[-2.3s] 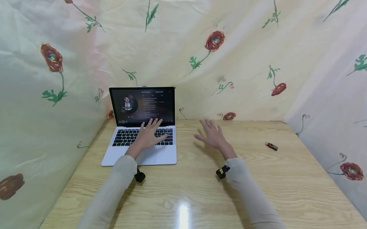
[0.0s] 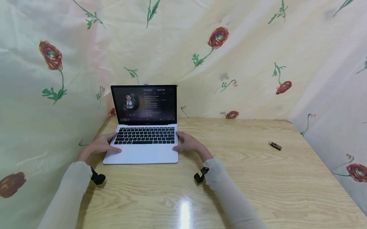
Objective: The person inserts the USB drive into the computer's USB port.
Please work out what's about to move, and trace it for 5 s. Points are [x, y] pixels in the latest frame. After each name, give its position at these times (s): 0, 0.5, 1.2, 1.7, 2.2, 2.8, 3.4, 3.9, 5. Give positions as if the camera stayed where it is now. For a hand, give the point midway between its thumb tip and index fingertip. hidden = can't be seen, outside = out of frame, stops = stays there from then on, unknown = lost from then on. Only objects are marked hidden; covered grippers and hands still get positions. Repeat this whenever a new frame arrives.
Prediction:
open silver laptop: [145, 125] [150, 125] [160, 125] [167, 125] [174, 125] [180, 125] [187, 125] [191, 125] [192, 125]
right hand: [180, 140] [185, 140] [196, 140] [203, 140] [210, 141] [216, 141] [222, 141] unknown

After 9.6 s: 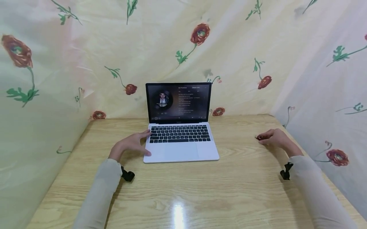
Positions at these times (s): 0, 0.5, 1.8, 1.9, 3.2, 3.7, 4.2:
red and black USB drive: [261, 137] [261, 138] [256, 135] [254, 134] [228, 126] [224, 124] [219, 124]
right hand: [264, 139] [264, 139] [259, 136] [258, 135] [232, 127] [228, 125] [223, 125]

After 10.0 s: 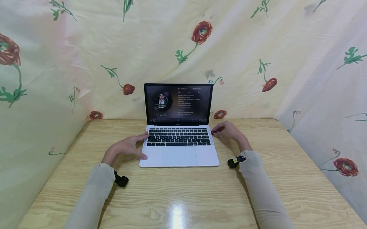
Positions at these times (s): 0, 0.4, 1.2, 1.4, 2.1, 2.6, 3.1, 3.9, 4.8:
right hand: [219, 133] [220, 133] [219, 134] [219, 134] [218, 134] [218, 134] [218, 134] [218, 133] [223, 123]

